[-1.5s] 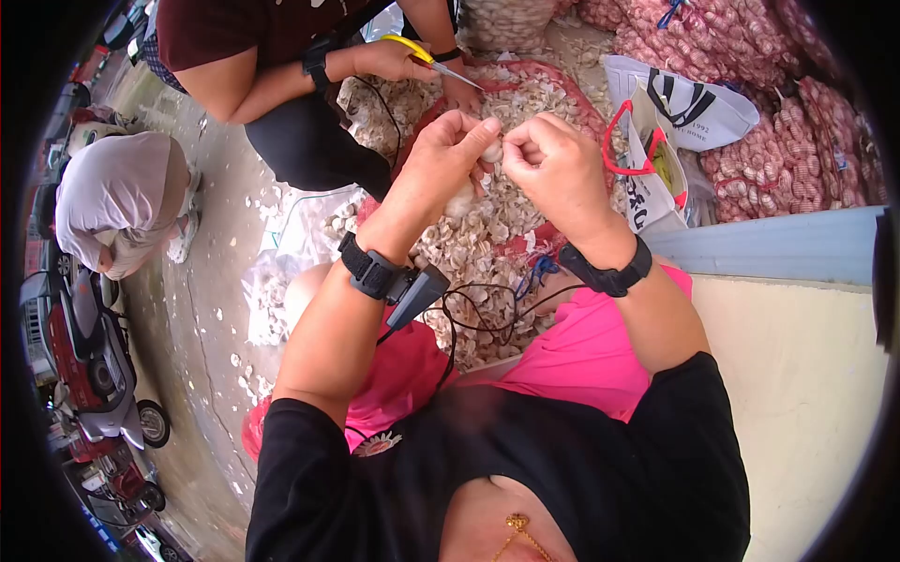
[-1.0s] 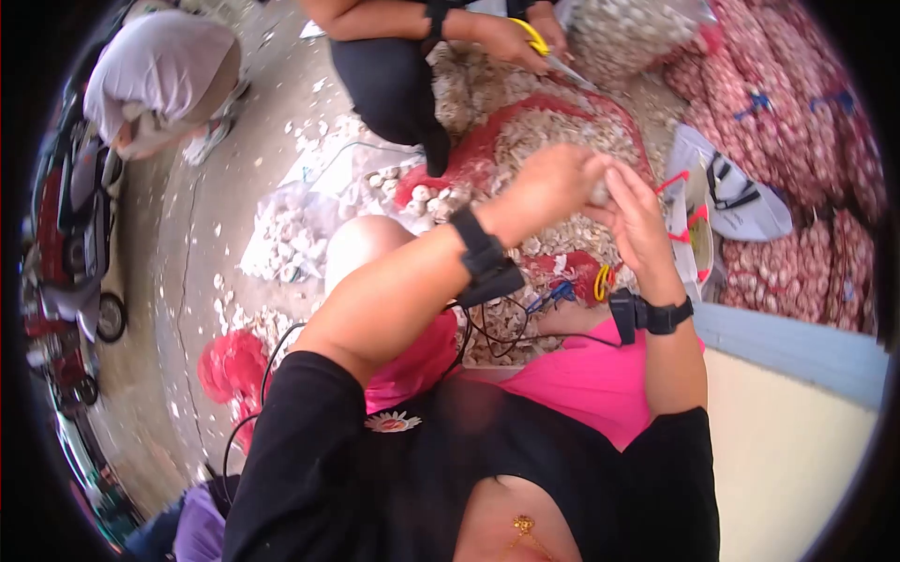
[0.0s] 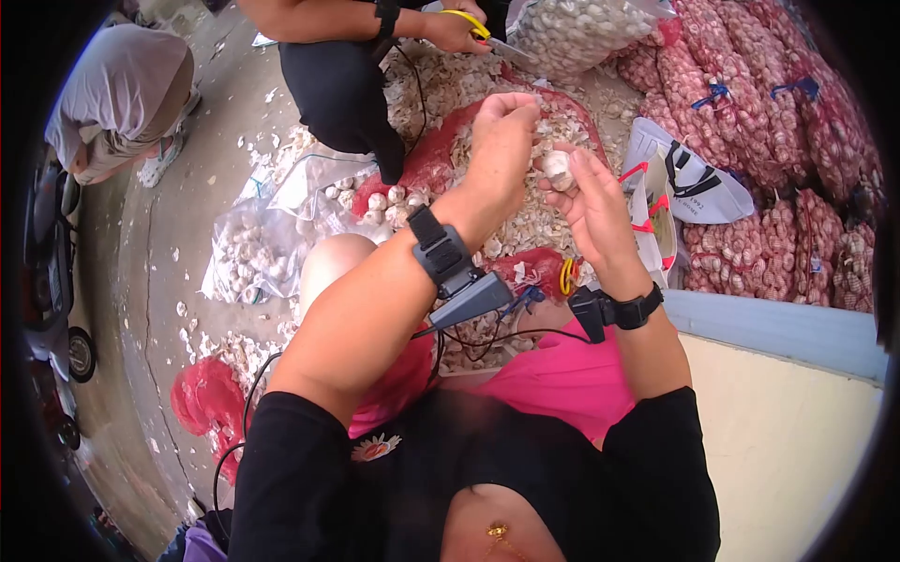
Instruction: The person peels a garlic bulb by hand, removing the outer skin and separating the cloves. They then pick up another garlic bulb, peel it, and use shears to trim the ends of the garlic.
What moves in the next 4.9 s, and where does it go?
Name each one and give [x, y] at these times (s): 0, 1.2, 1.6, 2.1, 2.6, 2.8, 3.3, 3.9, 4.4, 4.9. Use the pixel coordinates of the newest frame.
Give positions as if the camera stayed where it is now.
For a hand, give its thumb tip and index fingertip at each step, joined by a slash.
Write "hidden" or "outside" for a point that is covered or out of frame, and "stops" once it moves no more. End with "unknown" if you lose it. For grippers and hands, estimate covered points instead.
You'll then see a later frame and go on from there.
large white garlic bulb: [558, 169] [601, 157] [602, 160] [589, 153] [591, 148] [590, 153] [595, 150] [588, 163] [591, 175] [591, 162]
left hand: [534, 103]/[534, 103] [596, 154]/[597, 154] [598, 158]/[597, 153] [593, 161]/[583, 149] [590, 159]/[579, 142] [588, 165]/[578, 147] [589, 146]/[592, 146] [587, 146]/[589, 155] [593, 157]/[594, 168] [590, 160]/[590, 155]
right hand: [577, 156]/[554, 149] [622, 180]/[617, 157] [620, 174]/[617, 164] [605, 171]/[614, 165] [613, 167]/[617, 162] [615, 169]/[616, 167] [637, 162]/[624, 161] [609, 171]/[610, 157] [612, 170]/[617, 167] [628, 166]/[622, 151]

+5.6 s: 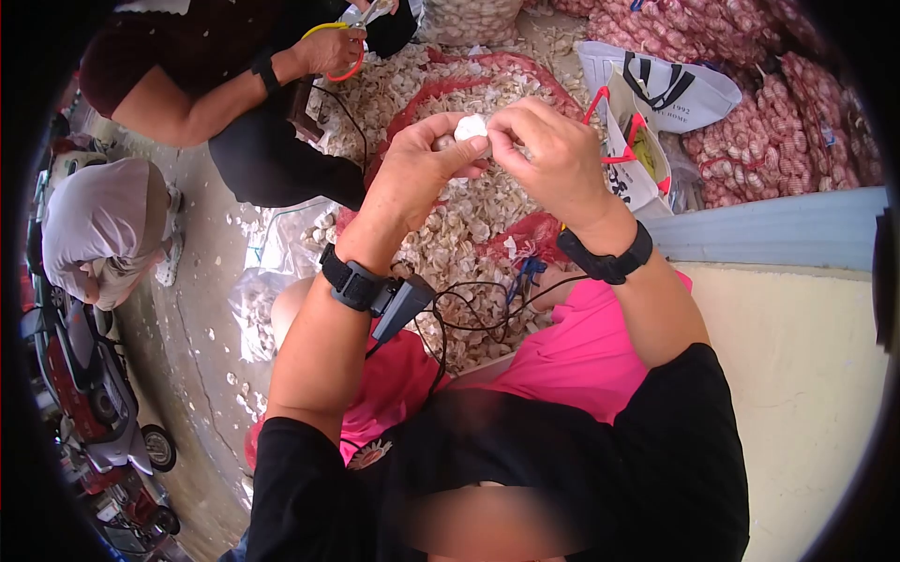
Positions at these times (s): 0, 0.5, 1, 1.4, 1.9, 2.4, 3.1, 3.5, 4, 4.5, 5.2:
large white garlic bulb: [472, 133] [484, 137] [488, 134] [485, 135] [489, 129] [490, 127] [482, 134] [483, 141] [489, 135] [481, 144] [486, 137]
small white garlic bulb: [444, 145] [447, 145] [455, 160] [454, 159] [458, 157] [460, 153] hidden hidden [461, 159] hidden hidden
left hand: [484, 139]/[483, 129] [488, 145]/[484, 131] [474, 129]/[488, 123] [471, 130]/[484, 122] [466, 126]/[485, 119] [468, 122]/[491, 119] [485, 138]/[483, 121] [483, 147]/[484, 127] [472, 133]/[491, 114] [476, 140]/[483, 131] [462, 119]/[469, 119]
right hand: [501, 134]/[504, 129] [505, 129]/[500, 122] [519, 120]/[508, 118] [519, 127]/[512, 124] [521, 126]/[509, 119] [536, 123]/[529, 106] [509, 140]/[514, 132] [511, 132]/[519, 132] [532, 130]/[532, 131] [502, 135]/[498, 132] [501, 149]/[479, 113]

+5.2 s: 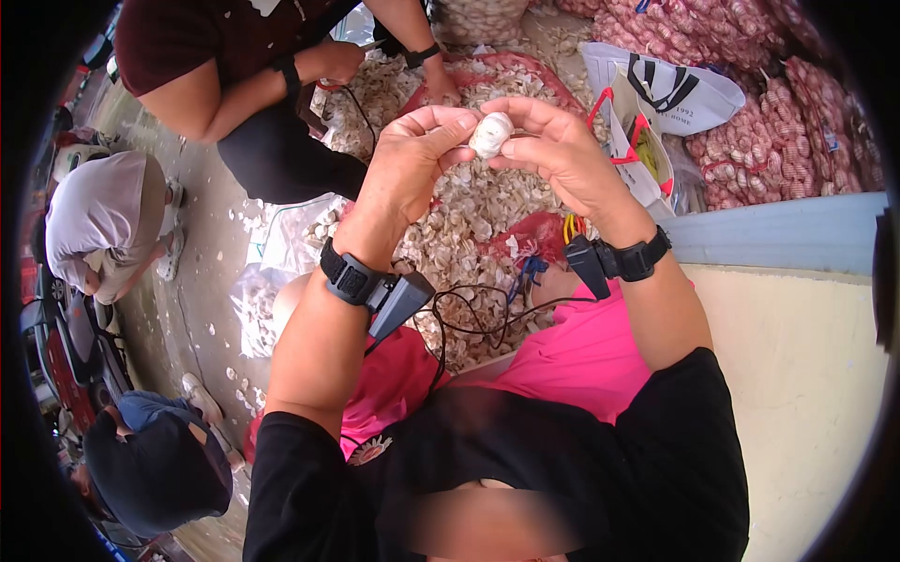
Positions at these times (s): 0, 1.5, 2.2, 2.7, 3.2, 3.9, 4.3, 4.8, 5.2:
large white garlic bulb: [491, 135] [508, 168] hidden hidden hidden hidden hidden hidden hidden
left hand: [467, 117]/[474, 117] [479, 132]/[469, 120] [474, 95]/[481, 120] [449, 89]/[485, 149] [499, 105]/[503, 103] [491, 111]/[489, 103] [479, 122]/[473, 117] [476, 120]/[471, 122] [463, 101]/[467, 100]
right hand: [506, 147]/[484, 111] [498, 145]/[487, 145] [390, 181]/[395, 181] [471, 124]/[464, 96] [527, 97]/[518, 83] [505, 118]/[500, 90] [504, 130]/[494, 98] [498, 132]/[489, 100] [507, 118]/[492, 87]

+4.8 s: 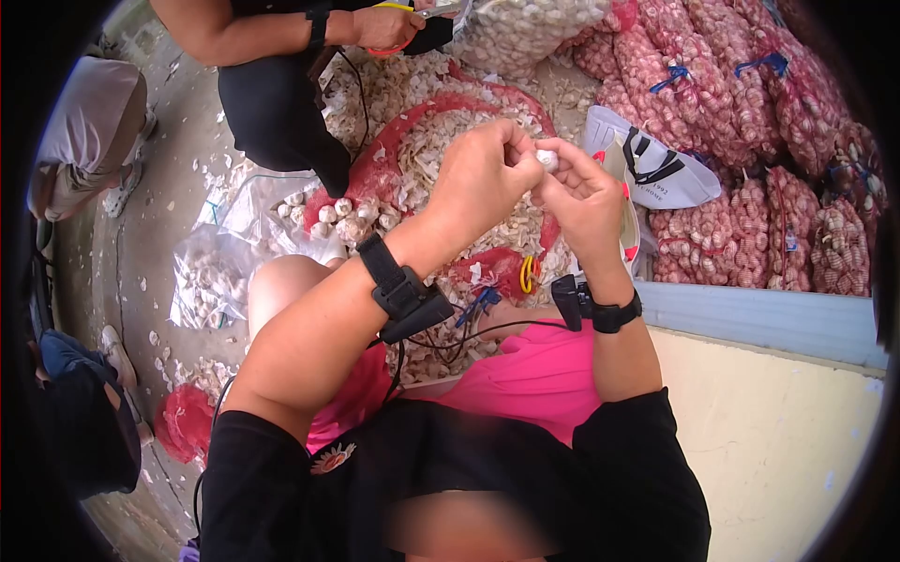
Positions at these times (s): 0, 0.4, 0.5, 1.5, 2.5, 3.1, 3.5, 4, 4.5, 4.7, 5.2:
left hand: [525, 158]/[518, 158] [524, 138]/[523, 137] [541, 151]/[538, 147] [530, 160]/[528, 148] [521, 139]/[519, 128] [527, 166]/[526, 161] [532, 164]/[530, 154] [527, 151]/[521, 153] [545, 160]/[534, 153] stops
right hand: [540, 176]/[540, 145] [557, 168]/[551, 135] [552, 171]/[546, 137] [540, 177]/[535, 138] [556, 166]/[551, 141] [552, 172]/[542, 155] [553, 166]/[548, 147] stops

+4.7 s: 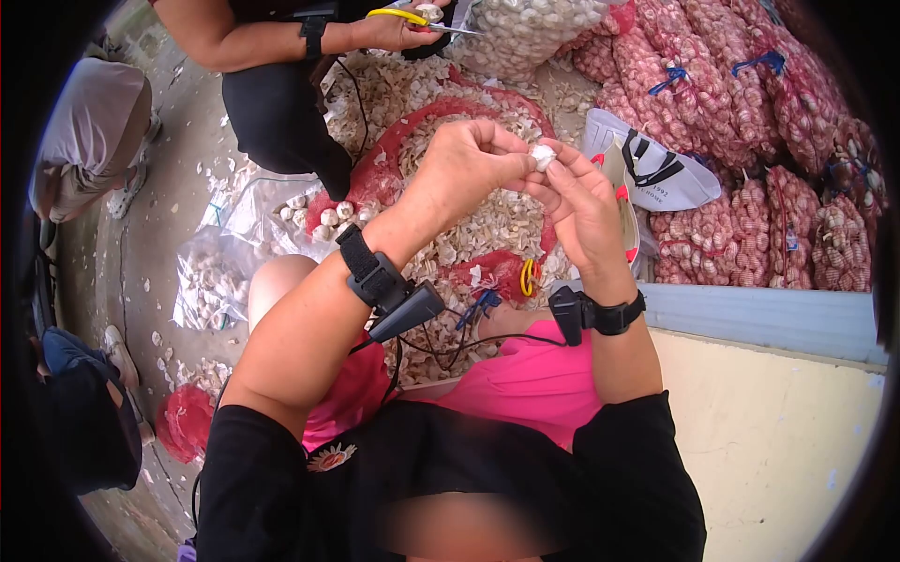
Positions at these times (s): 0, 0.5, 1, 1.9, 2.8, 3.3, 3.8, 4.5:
small white garlic bulb: [541, 157] [542, 155] [542, 156] [525, 166] [528, 164] [507, 150] [517, 127] [503, 141]
left hand: [532, 159]/[524, 157] [533, 155]/[529, 153] [533, 147]/[527, 151] [508, 161]/[508, 156] [512, 159]/[506, 156] [487, 145]/[479, 142] [464, 117]/[464, 121] [492, 144]/[492, 138]
right hand: [557, 163]/[544, 144] [552, 164]/[540, 137] [552, 165]/[537, 135] [526, 179]/[524, 146] [525, 174]/[526, 154] [504, 162]/[505, 137] [523, 135]/[523, 110] [510, 154]/[502, 127]

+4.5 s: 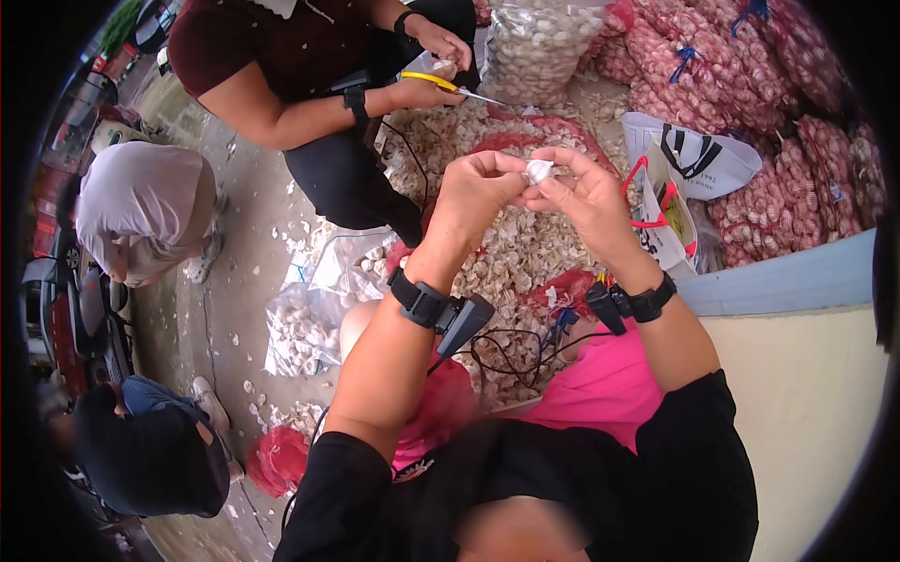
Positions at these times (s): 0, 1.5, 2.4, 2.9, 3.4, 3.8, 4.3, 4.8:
small white garlic bulb: [537, 171] [548, 178] [544, 175] [557, 159] [550, 165] [565, 159] [547, 169] [554, 170]
left hand: [529, 176]/[529, 170] [536, 177]/[532, 175] [530, 176]/[530, 169] [542, 174]/[539, 167] [543, 178]/[532, 174] [549, 178]/[536, 154] [538, 155]/[543, 171] [542, 164]/[551, 174]
right hand: [544, 181]/[534, 159] [553, 187]/[546, 164] [554, 183]/[543, 160] [579, 156]/[554, 150] [566, 164]/[547, 162] [586, 148]/[569, 158] [559, 178]/[542, 159] [558, 176]/[548, 156]

